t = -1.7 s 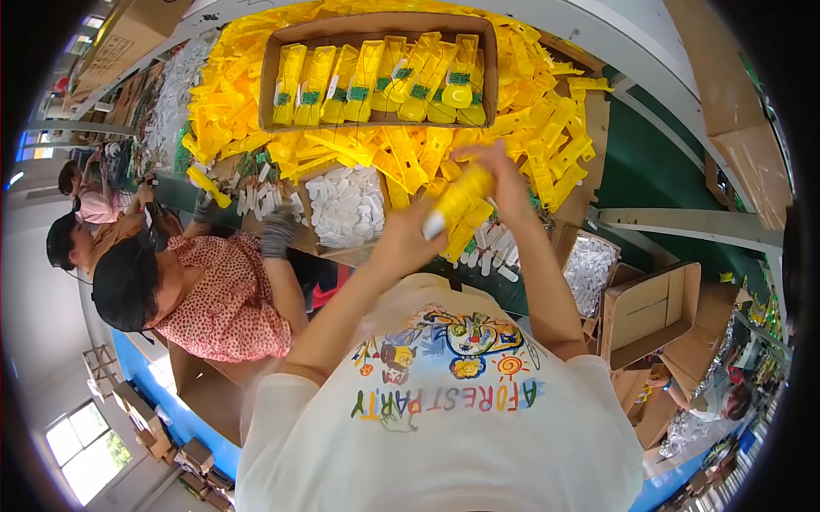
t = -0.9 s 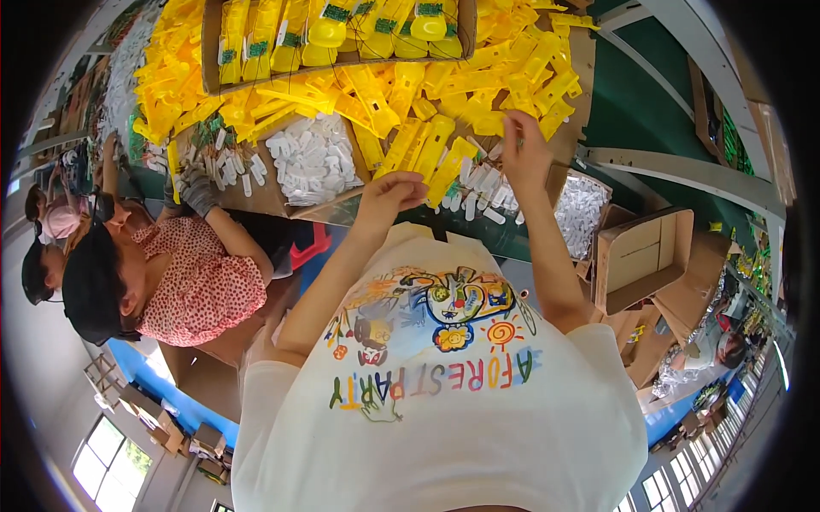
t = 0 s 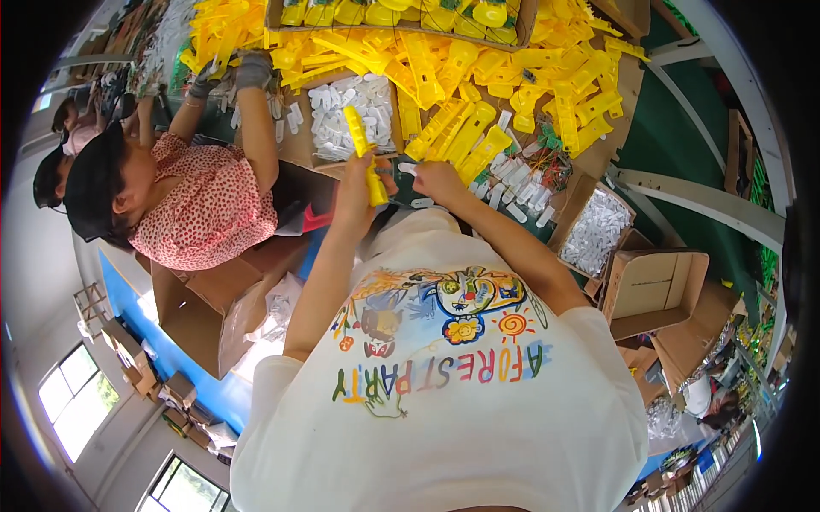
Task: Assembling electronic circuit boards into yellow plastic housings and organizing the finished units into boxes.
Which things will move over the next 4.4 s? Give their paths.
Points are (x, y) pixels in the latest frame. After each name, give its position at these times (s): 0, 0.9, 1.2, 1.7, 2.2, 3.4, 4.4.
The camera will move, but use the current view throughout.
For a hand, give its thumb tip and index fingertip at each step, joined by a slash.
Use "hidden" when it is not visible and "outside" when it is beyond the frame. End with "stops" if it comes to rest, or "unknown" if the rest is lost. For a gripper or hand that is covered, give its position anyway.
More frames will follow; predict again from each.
yellow plastic housing: (365, 155) (431, 145) (431, 134) (458, 74) (415, 76) (458, 97) (460, 105)
small white plastic clip: (407, 168) (435, 163) (419, 146) (459, 114) (432, 127) (439, 119) (442, 132)
green circuit board with wires: hidden hidden (521, 83) (522, 111) (481, 126) (446, 137) (434, 147)
left hand: (366, 153)/(376, 153) (432, 145)/(447, 159) (421, 125)/(448, 135) (495, 124)/(476, 90) (478, 131)/(458, 93) (437, 108)/(467, 97) (455, 139)/(458, 107)
right hand: (420, 185)/(422, 179) (439, 167)/(445, 174) (518, 79)/(529, 76) (548, 112)/(540, 99) (507, 136)/(495, 143) (486, 143)/(495, 153) (474, 150)/(478, 172)

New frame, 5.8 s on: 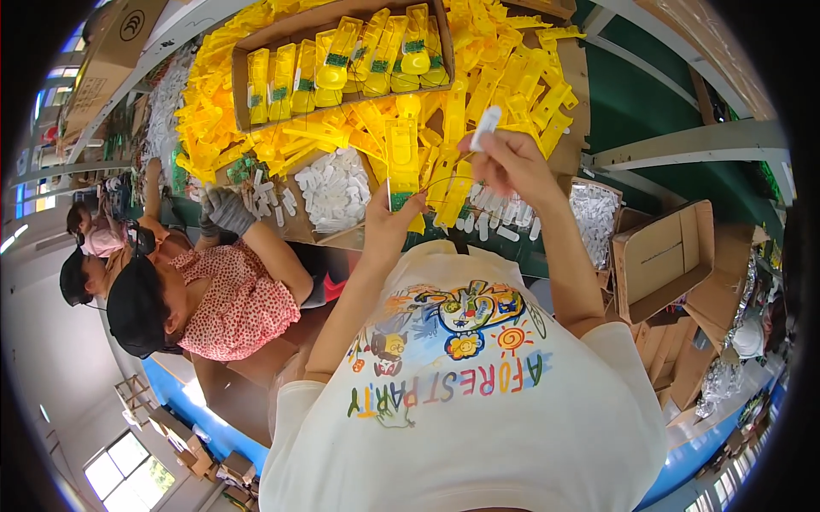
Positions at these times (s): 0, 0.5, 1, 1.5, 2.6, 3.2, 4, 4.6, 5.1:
yellow plastic housing: (404, 173) (436, 185) (304, 79) (298, 91) stops
yellow plastic housing: hidden hidden hidden (372, 166) (350, 202) (412, 202) (410, 191) (417, 192) (404, 192)
small white plastic clip: (389, 195) (428, 216) (290, 106) hidden hidden hidden hidden hidden hidden
small white plastic clip: hidden hidden hidden hidden (403, 229) (437, 174) (425, 204) (423, 213) (398, 202)
green circuit board with wires: (401, 201) (354, 154) (310, 114) (292, 99) stops
left hand: (424, 199)/(421, 183) (439, 218)/(425, 194) (323, 106)/(295, 95) (364, 189)/(363, 174) (360, 220)/(348, 203) (410, 218)/(411, 192) (415, 199)/(403, 164) (407, 193)/(418, 177) (391, 186)/(417, 185)
right hand: (484, 157)/(456, 147) (449, 117)/(457, 127) (401, 127)/(384, 144) (398, 154)/(395, 145) (415, 221)/(413, 218) (437, 179)/(432, 168) (428, 209)/(430, 202) (424, 199)/(431, 204) (525, 163)/(530, 152)

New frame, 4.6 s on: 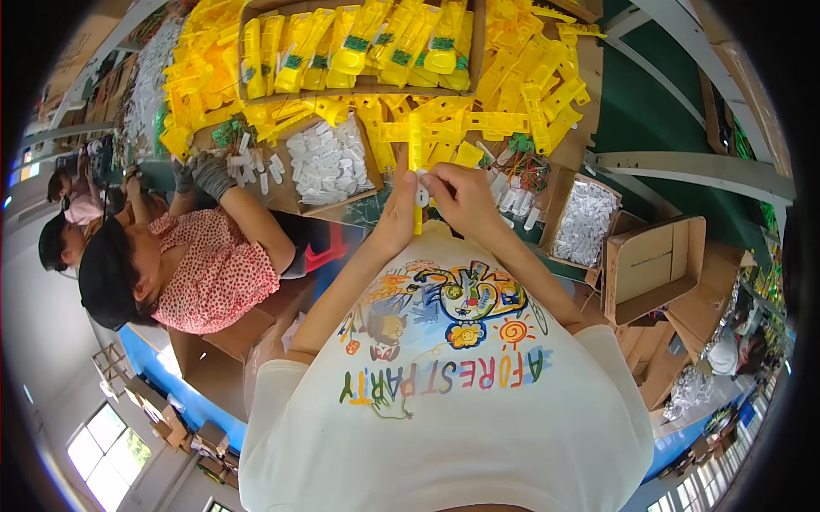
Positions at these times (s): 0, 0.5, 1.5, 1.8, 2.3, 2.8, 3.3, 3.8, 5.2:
yellow plastic housing: (416, 172) (403, 170) (430, 140) (370, 124) (416, 143) (424, 144) (421, 147) (436, 149) (403, 146)
small white plastic clip: (422, 195) (396, 181) (428, 190) (377, 164) (398, 170) (404, 169) (401, 173) (412, 168) (388, 172)
green circuit board with wires: hidden (529, 151) (466, 171) (442, 164) (423, 182) (425, 185) (428, 189) (431, 185) (402, 180)
left hand: (407, 172)/(418, 155) (390, 163)/(417, 164) (454, 176)/(435, 144) (432, 170)/(402, 137) (392, 158)/(427, 135) (397, 167)/(410, 133) (422, 181)/(429, 143) (425, 179)/(436, 149) (422, 176)/(419, 162)
right hand: (425, 181)/(432, 186) (527, 152)/(533, 141) (464, 182)/(454, 172) (456, 175)/(458, 178) (433, 188)/(447, 195) (437, 191)/(453, 203) (434, 196)/(452, 202) (432, 192)/(433, 185) (501, 152)/(490, 147)

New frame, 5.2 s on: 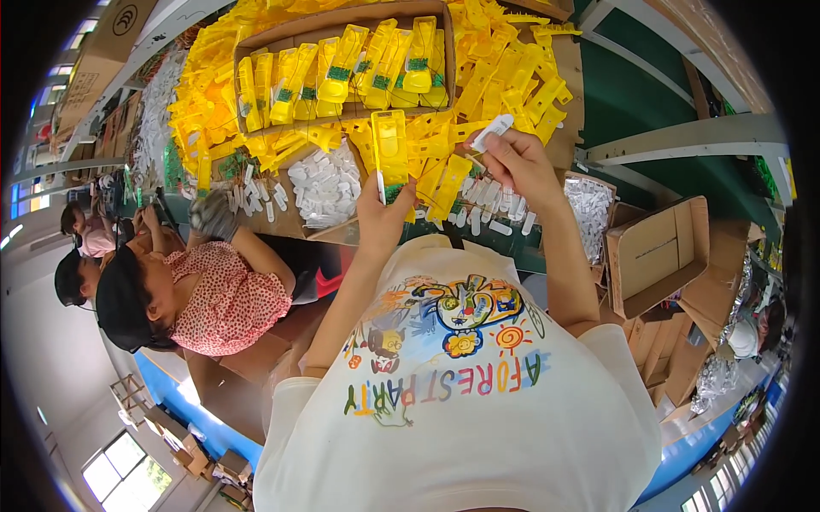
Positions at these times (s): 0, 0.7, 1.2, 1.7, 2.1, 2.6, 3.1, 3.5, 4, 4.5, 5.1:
yellow plastic housing: (392, 161) (443, 190) (259, 84) (262, 92) (262, 92) (262, 92) (262, 92) (262, 92) (262, 92) (262, 92) hidden
yellow plastic housing: hidden (405, 173) (405, 173) (405, 173) (445, 196) (397, 203) (420, 196) (397, 206) (405, 192) (387, 195) hidden
small white plastic clip: (381, 187) (433, 219) (258, 102) hidden hidden hidden hidden hidden hidden hidden hidden
small white plastic clip: hidden hidden hidden hidden hidden (475, 175) (426, 216) (412, 212) (397, 208) (384, 205) hidden
green circuit board with wires: (393, 193) (312, 134) (269, 105) (262, 107) (262, 107) (262, 107) (262, 107) (262, 107) (262, 107) (262, 107) hidden
small open cardboard box: hidden hidden hidden hidden hidden hidden hidden hidden outside hidden (186, 348)
left hand: (412, 188)/(409, 176) (443, 218)/(434, 194) (282, 103)/(252, 94) (438, 197)/(448, 180) (433, 224)/(433, 202) (394, 200)/(410, 208) (413, 195)/(445, 217) (396, 214)/(414, 219) (402, 207)/(401, 213) (390, 221)/(382, 215) (439, 362)/(437, 358)
right hand: (482, 155)/(474, 153) (461, 105)/(436, 136) (441, 116)/(433, 122) (530, 128)/(545, 120) (463, 182)/(464, 194) (473, 180)/(483, 179) (425, 208)/(430, 214) (437, 192)/(444, 212) (416, 172)/(412, 159) unknown

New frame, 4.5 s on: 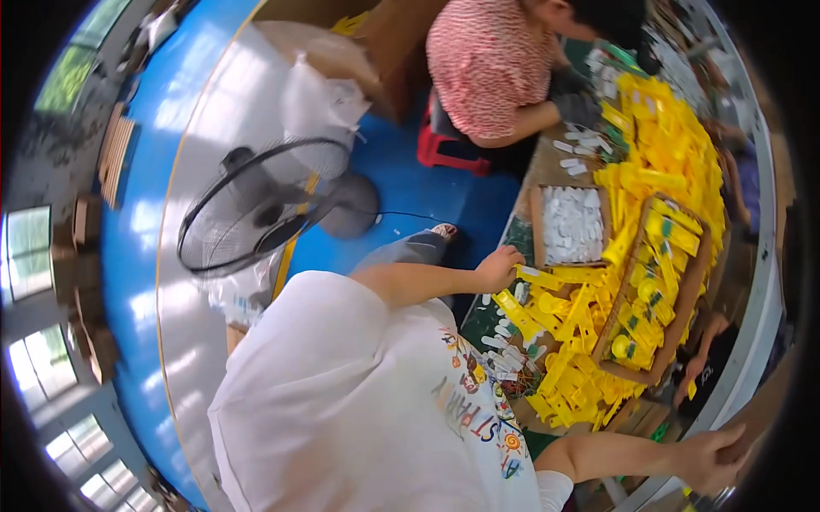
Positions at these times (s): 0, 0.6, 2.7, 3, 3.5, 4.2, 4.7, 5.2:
small open cardboard box: hidden (605, 99) (301, 93) (321, 111) (351, 134) (294, 103) (275, 88) (281, 96)
white sack of plastic parts: (320, 109) (320, 109) (315, 102) (308, 116) (297, 109) (309, 96) (300, 90) (307, 81)
left hand: (513, 270)/(520, 265) (355, 285)/(357, 280) (281, 77)/(290, 73) (297, 103)/(303, 100) (346, 109)/(347, 106) (295, 74)/(303, 69) (271, 81)/(285, 67) (273, 94)/(295, 81)

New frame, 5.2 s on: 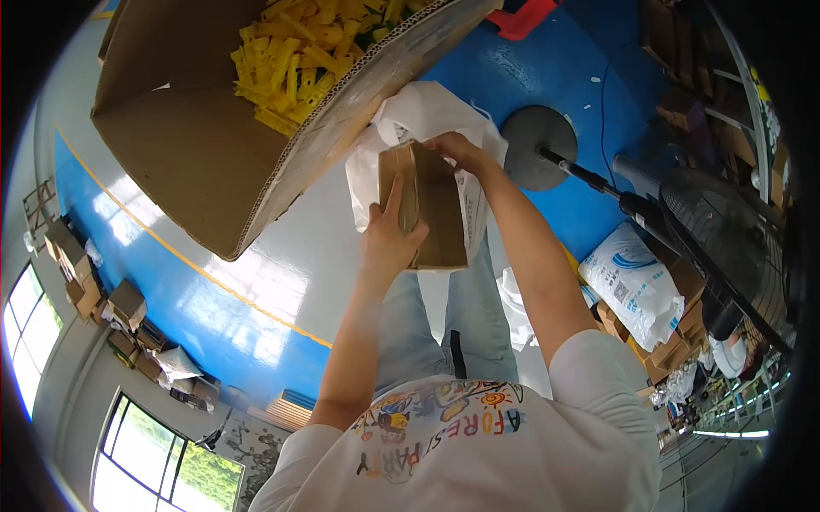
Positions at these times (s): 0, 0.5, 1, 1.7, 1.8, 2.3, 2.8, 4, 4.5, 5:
small open cardboard box: (423, 207) (440, 202) (413, 196) (424, 171) (399, 185) (416, 176) (404, 178) (401, 192) (395, 211) (390, 206)
white sack of plastic parts: (425, 147) (434, 144) (420, 154) (388, 169) stops
handful of white plastic parts: hidden hidden hidden (466, 163) (442, 179) (453, 169) (415, 160) (413, 178) (404, 192) (378, 182)
left hand: (424, 225)/(402, 175) (418, 198)/(386, 167) (424, 216)/(386, 189) (436, 184)/(380, 167) (448, 183)/(393, 163) (434, 183)/(382, 170) (418, 183)/(370, 172) (401, 191)/(356, 181) (383, 206)/(341, 198) (381, 213)/(378, 198)
right hand: (435, 141)/(430, 146) (390, 121)/(389, 131) (404, 112)/(404, 102) (433, 130)/(433, 110) (448, 151)/(447, 128) (441, 128)/(440, 108) (420, 158)/(425, 139) (426, 168)/(423, 148) (428, 139)/(428, 123) (389, 204)/(375, 190)

